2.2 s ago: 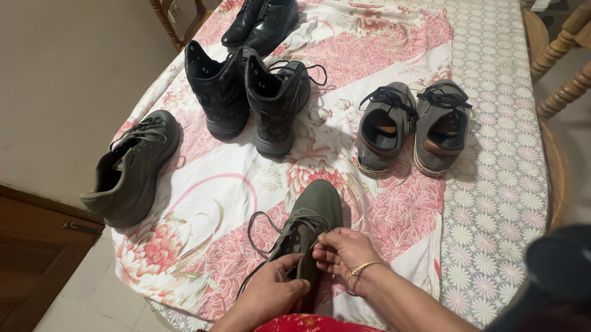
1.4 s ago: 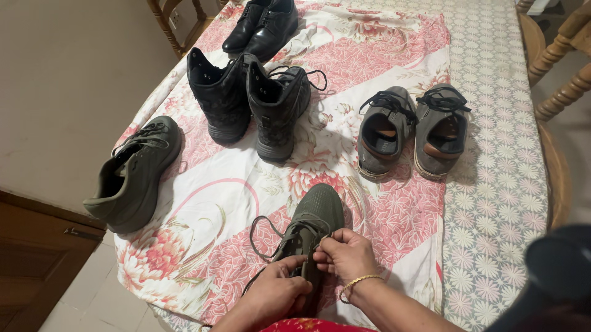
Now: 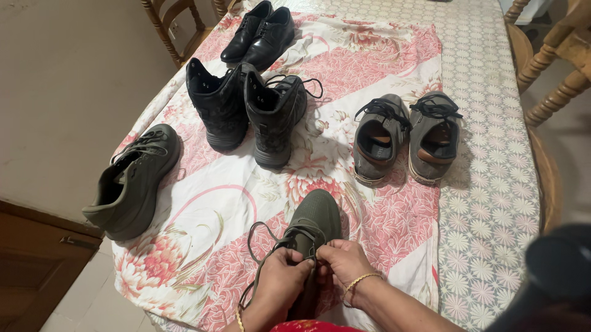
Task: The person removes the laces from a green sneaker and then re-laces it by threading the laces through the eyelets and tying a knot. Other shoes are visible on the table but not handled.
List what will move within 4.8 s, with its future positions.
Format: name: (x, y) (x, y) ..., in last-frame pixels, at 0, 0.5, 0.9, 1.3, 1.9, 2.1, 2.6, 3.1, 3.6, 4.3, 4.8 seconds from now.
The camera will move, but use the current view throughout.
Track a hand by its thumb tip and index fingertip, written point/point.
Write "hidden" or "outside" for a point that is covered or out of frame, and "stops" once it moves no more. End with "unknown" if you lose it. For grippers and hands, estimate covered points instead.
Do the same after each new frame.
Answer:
left hand: (309, 263)/(301, 263) (307, 263)/(309, 260) (304, 261)/(307, 264) (296, 261)/(297, 261) (290, 262)/(295, 265) (286, 275)/(294, 279) (258, 271)/(266, 266) (273, 280)/(279, 268) (292, 267)/(297, 262) (287, 265)/(286, 262) (294, 269)/(284, 266)
right hand: (318, 254)/(320, 255) (317, 254)/(319, 256) (316, 250)/(320, 253) (304, 251)/(309, 247) (303, 252)/(305, 243) (305, 248)/(307, 241) (305, 248)/(308, 242) (305, 248)/(309, 242) (313, 244)/(312, 241) (310, 231)/(314, 236) (312, 257)/(300, 247)

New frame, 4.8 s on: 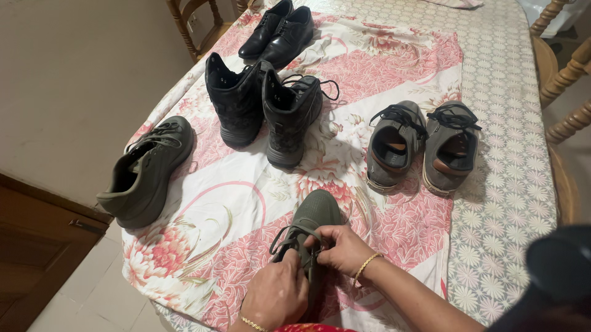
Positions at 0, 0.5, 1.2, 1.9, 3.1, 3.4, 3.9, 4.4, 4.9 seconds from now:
olive green sneaker: (305, 249) (298, 258) (304, 258) (308, 256) (308, 251) (310, 250) (317, 245) (320, 243) (321, 242)
olive green shoelace: (295, 236) (290, 257) (301, 247) (305, 242) (304, 240) (306, 243) (313, 237) (318, 232) (318, 234)
left hand: (301, 272)/(292, 267) (245, 287)/(240, 289) (284, 272)/(289, 252) (297, 255)/(296, 250) (295, 267)/(297, 245) (303, 256)/(302, 244) (307, 249)/(304, 245) (315, 249)/(314, 232) (312, 247)/(309, 244)
right hand: (319, 261)/(308, 249) (323, 261)/(311, 250) (322, 257)/(310, 247) (323, 246)/(310, 245) (316, 240)/(315, 244) (328, 251)/(314, 249) (335, 246)/(323, 241) (337, 246)/(325, 238) (336, 246)/(320, 243)

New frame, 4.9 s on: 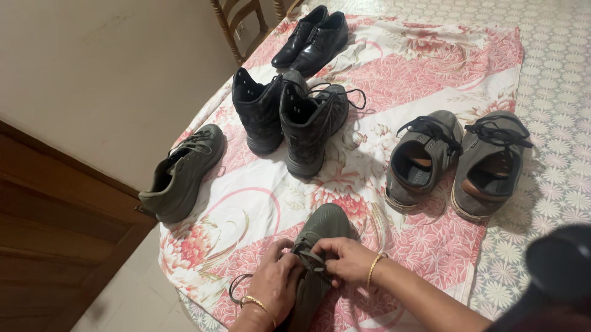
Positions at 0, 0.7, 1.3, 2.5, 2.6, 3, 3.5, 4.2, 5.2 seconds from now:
olive green shoelace: (309, 255) (303, 253) (304, 250) (304, 249) (304, 249) (303, 244) (302, 250) stops
left hand: (299, 268)/(297, 264) (282, 262)/(280, 256) (300, 271)/(303, 261) (295, 263)/(294, 258) (294, 261)/(294, 258) (292, 248)/(288, 248) (286, 255)/(284, 251) (283, 301)/(285, 287) (287, 297)/(297, 282)
right hand: (328, 269)/(312, 263) (329, 264)/(320, 262) (328, 265)/(313, 260) (328, 262)/(317, 254) (328, 261)/(317, 254) (328, 262)/(315, 249) (329, 261)/(317, 250) (347, 245)/(339, 235) (314, 267)/(316, 258)

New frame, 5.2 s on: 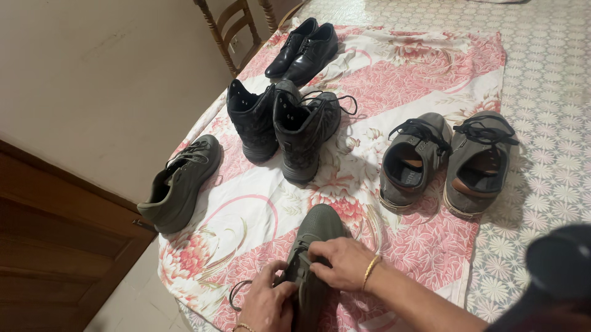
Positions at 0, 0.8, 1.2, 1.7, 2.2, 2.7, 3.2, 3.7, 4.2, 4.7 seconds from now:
olive green shoelace: (302, 254) (292, 264) (291, 290) (338, 283) (359, 275) (309, 255) (308, 254) stops
left hand: (287, 299)/(297, 284) (262, 282)/(269, 274) (268, 285)/(269, 277) (282, 285)/(277, 255) (286, 261)/(288, 244) (288, 265)/(290, 242) (291, 262)/(288, 256) (285, 263)/(285, 259) (285, 264)/(284, 259) (297, 267)/(293, 261)
right hand: (313, 267)/(315, 259) (313, 282)/(286, 260) (305, 303)/(297, 304) (385, 307)/(386, 307) (400, 250)/(385, 241) (339, 250)/(316, 244) (328, 250)/(322, 249) (331, 259)/(326, 257) (317, 267)/(309, 265) (315, 269)/(307, 262)

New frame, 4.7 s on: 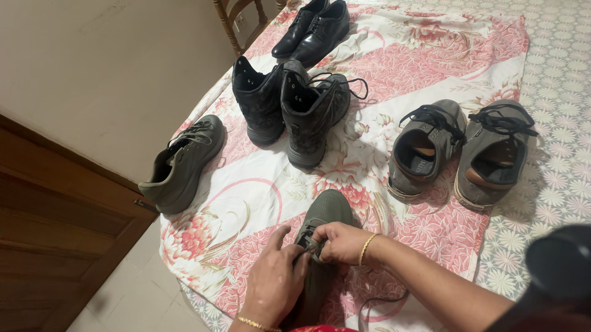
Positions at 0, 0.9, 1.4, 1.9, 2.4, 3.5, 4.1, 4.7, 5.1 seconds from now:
olive green shoelace: (311, 243) (306, 246) (306, 243) (309, 242) (311, 251) (305, 245) (316, 252) (293, 245) (286, 249)
left hand: (304, 258)/(300, 252) (265, 244)/(268, 252) (269, 244)/(271, 259) (278, 242)/(281, 255) (272, 247)/(271, 258) (288, 255)/(296, 259) (283, 245)/(285, 253) (278, 246)/(273, 259) (254, 261)/(255, 271)
right hand: (321, 260)/(313, 253) (333, 261)/(343, 256) (336, 246)/(319, 227) (319, 240)/(322, 243) (329, 227)/(316, 215) (321, 254)/(324, 255) (288, 307)/(274, 286) (301, 243)/(295, 236) (305, 236)/(299, 235)

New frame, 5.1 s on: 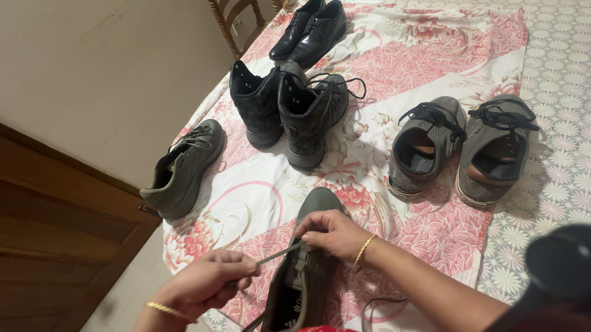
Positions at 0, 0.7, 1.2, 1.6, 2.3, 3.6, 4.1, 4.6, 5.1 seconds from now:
olive green shoelace: (284, 252) (271, 243) (302, 208) (309, 246) (311, 243) (299, 239) (295, 240) stops
left hand: (252, 265)/(253, 275) (261, 248)/(259, 259) (220, 240)/(219, 252) (277, 226)/(278, 235) (277, 241)/(277, 251) (282, 252)/(283, 255) (281, 254)/(286, 258) (281, 254)/(286, 259) (282, 254)/(283, 254)
right hand: (304, 238)/(297, 237) (274, 244)/(265, 245) (342, 191)/(336, 194) (313, 203)/(298, 182) (322, 231)/(323, 233) (303, 242)/(303, 237) (298, 242)/(301, 243) stops

